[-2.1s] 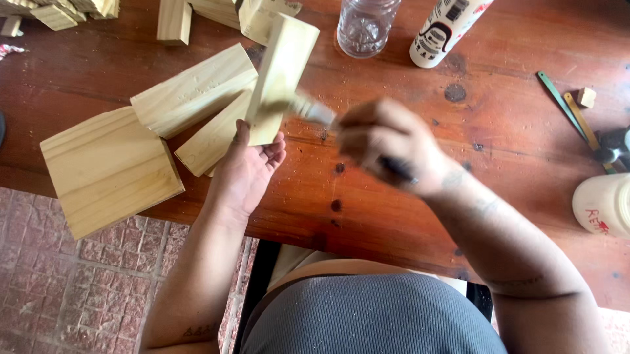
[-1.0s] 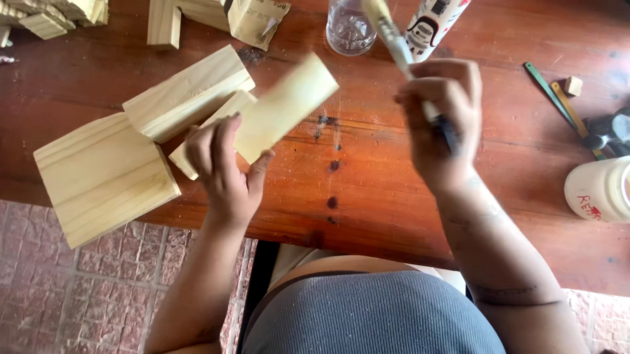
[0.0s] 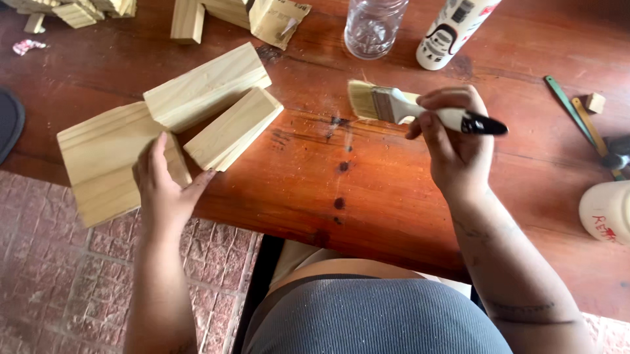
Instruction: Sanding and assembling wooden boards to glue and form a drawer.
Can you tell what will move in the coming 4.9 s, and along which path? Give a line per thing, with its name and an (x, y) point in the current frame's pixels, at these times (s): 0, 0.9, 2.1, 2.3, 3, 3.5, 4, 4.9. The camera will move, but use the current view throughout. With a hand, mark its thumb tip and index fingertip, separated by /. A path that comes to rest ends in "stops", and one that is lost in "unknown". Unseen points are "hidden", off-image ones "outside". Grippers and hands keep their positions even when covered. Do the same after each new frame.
white-handled paintbrush: (413, 110) (295, 27) (330, 72) (459, 66) (452, 117) (275, 147) (248, 70) (192, 198)
short pine plank: (232, 127) (187, 115) (207, 75) (326, 111) (432, 109) stops
short pine plank: hidden (237, 129) (237, 129) (237, 129) (237, 129) (230, 127) (147, 146) (99, 102)
left hand: (214, 171)/(163, 133) (178, 150)/(137, 120) (171, 140)/(175, 146) (288, 136)/(274, 108) (343, 148)/(335, 99) (224, 167)/(196, 141) (165, 171)/(121, 150) (133, 169)/(159, 150)
right hand: (425, 111)/(426, 107) (300, 13)/(300, 24) (334, 103)/(353, 135) (466, 88)/(479, 89) (471, 123)/(476, 128) (282, 149)/(285, 140) (255, 50)/(264, 45) (225, 232)/(222, 224)

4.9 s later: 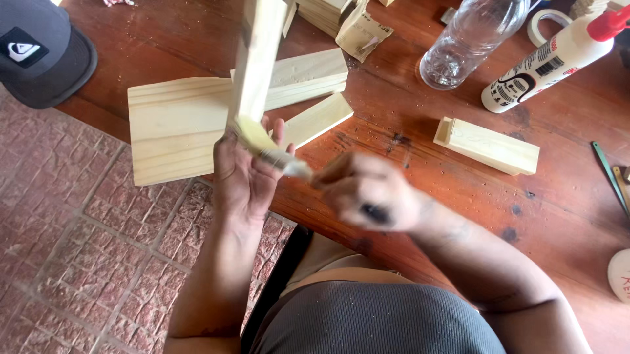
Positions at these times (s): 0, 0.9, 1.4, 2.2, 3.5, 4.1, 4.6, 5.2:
white-handled paintbrush: (303, 171) outside (438, 144) (414, 88) (470, 90) outside outside outside
short pine plank: (256, 61) (534, 139) (529, 145) (529, 145) (529, 145) (529, 145) hidden hidden
short pine plank: (315, 121) (315, 121) (321, 124) (308, 114) (328, 96) (449, 97) (531, 145) (528, 143)
left hand: (231, 133)/(251, 122) (455, 148)/(464, 117) (295, 153)/(288, 127) (282, 145)/(265, 121) (287, 142)/(292, 137) (384, 132)/(380, 108) (466, 150)/(471, 118) (462, 151)/(480, 117)
right hand: (329, 210)/(325, 202) outside (445, 157)/(443, 144) (430, 80)/(432, 84) (478, 110)/(485, 115) outside outside outside

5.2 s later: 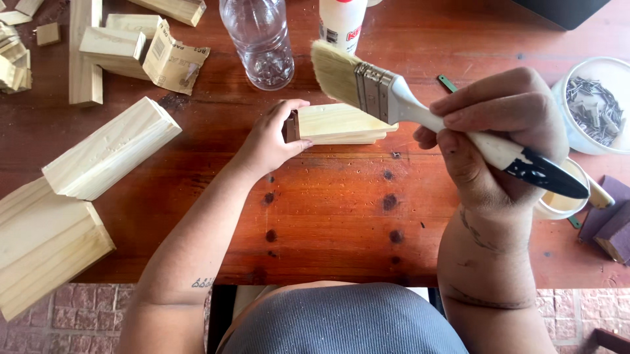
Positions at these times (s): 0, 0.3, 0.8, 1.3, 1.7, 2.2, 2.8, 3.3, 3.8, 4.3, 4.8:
white-handled paintbrush: (428, 118) (414, 117) (370, 129) (223, 168) (60, 157) (132, 105) (113, 217) (133, 107) (141, 194) (128, 285) (154, 310)
short pine plank: (343, 120) (339, 118) (324, 125) stops
long pine plank: (108, 146) (108, 146) (108, 146) (97, 134) (66, 177) (44, 185) (75, 118) (42, 145) (21, 192) outside (108, 203)
left hand: (309, 144)/(306, 106) (302, 140)/(301, 100) (301, 151)/(276, 92) (62, 189)/(14, 164) (62, 224)/outside (38, 237)/outside (72, 203)/(102, 192) (54, 216)/(80, 196) (21, 229)/outside outside (118, 185)/(81, 157)
right hand: (452, 131)/(456, 121) (439, 131)/(449, 125) (385, 134)/(394, 129) (221, 166)/(216, 157) (64, 132)/(69, 122) (130, 92)/(135, 98) (143, 252)/(145, 250) (154, 130)/(162, 128) (142, 186)/(141, 184) (127, 285)/(122, 278) (144, 327)/(144, 321)

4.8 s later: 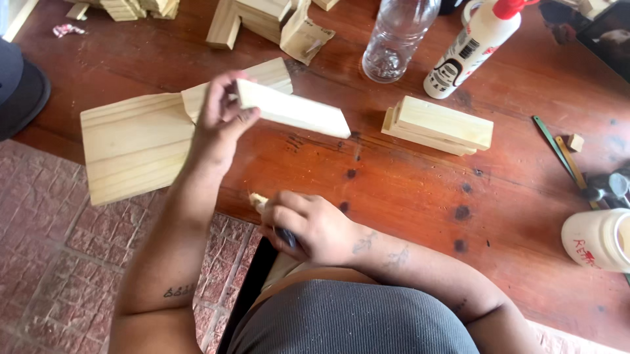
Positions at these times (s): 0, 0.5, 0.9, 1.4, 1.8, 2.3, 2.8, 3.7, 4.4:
white-handled paintbrush: (274, 218) (321, 222) (355, 181) (323, 90) (280, 34) (299, 54) (296, 62) (434, 32) (504, 64)
long pine plank: (293, 109) (402, 150) (407, 146) (407, 146) (407, 146) (407, 146) (407, 146) (407, 146) hidden
long pine plank: (251, 79) (251, 79) (251, 79) (229, 74) (213, 54) (219, 60) (220, 46) (339, 118) (416, 138)
left hand: (260, 110)/(239, 78) (350, 157)/(355, 127) (333, 125)/(338, 103) (204, 108)/(183, 73) (203, 87)/(163, 40) (166, 81)/(173, 86) (183, 93)/(209, 97) (290, 143)/(280, 120) (359, 153)/(368, 118)
right hand: (264, 229)/(263, 224) (318, 243)/(312, 240) (356, 183)/(355, 181) (336, 77)/(341, 78) (291, 11)/(298, 13) (313, 68)/(320, 72) (292, 102)/(290, 96) (453, 25)/(454, 27) (554, 52)/(545, 59)

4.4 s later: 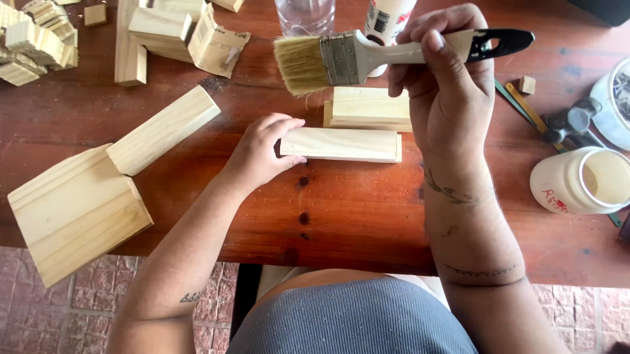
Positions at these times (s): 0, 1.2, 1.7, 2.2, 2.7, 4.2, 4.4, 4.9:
white-handled paintbrush: (389, 54) (312, 108) (297, 107) (296, 112) (202, 132) (204, 122) (243, 119) (355, 69)
long pine plank: (163, 129) (163, 129) (122, 137) (181, 152) (161, 146) (148, 133) (178, 138) (318, 169)
left hand: (303, 161)/(301, 123) (173, 163)/(111, 125) (112, 149)/(58, 120) (158, 172)/(134, 119) (163, 188)/(99, 162) (119, 189)/(143, 183) (155, 195)/(169, 181) (284, 196)/(270, 163)
right hand: (432, 32)/(430, 38) (322, 94)/(325, 95) (308, 89)/(309, 92) (306, 94)/(308, 98) (218, 112)/(222, 112) (227, 154)/(219, 149) (255, 133)/(254, 126) (369, 102)/(366, 97)

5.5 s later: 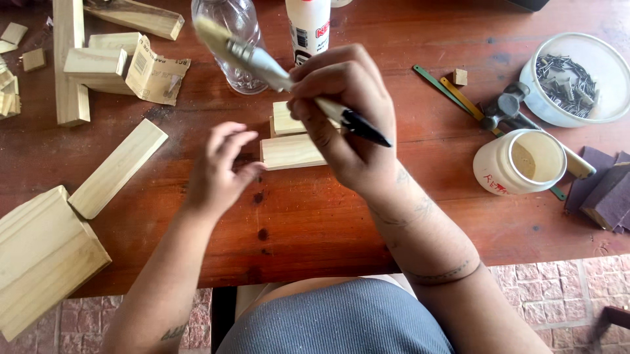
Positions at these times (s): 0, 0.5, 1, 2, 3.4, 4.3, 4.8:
white-handled paintbrush: (285, 83) (221, 136) (93, 174) (77, 144) (223, 124) (92, 113) (28, 232)
long pine plank: (118, 168) (119, 166) (57, 205) (27, 183) (305, 153) stops
wide pine boards: (41, 258) (41, 258) (41, 258) (41, 258) (41, 258) outside hidden
left hand: (263, 167)/(253, 133) (116, 203)/(89, 187) (95, 222)/outside (12, 236)/(53, 220) (220, 197)/(206, 162) outside unknown
right hand: (302, 101)/(298, 96) (222, 135)/(223, 129) (97, 151)/(105, 150) (102, 175)/(101, 171) (220, 113)/(227, 122) (97, 122)/(95, 120) (44, 242)/(34, 237)

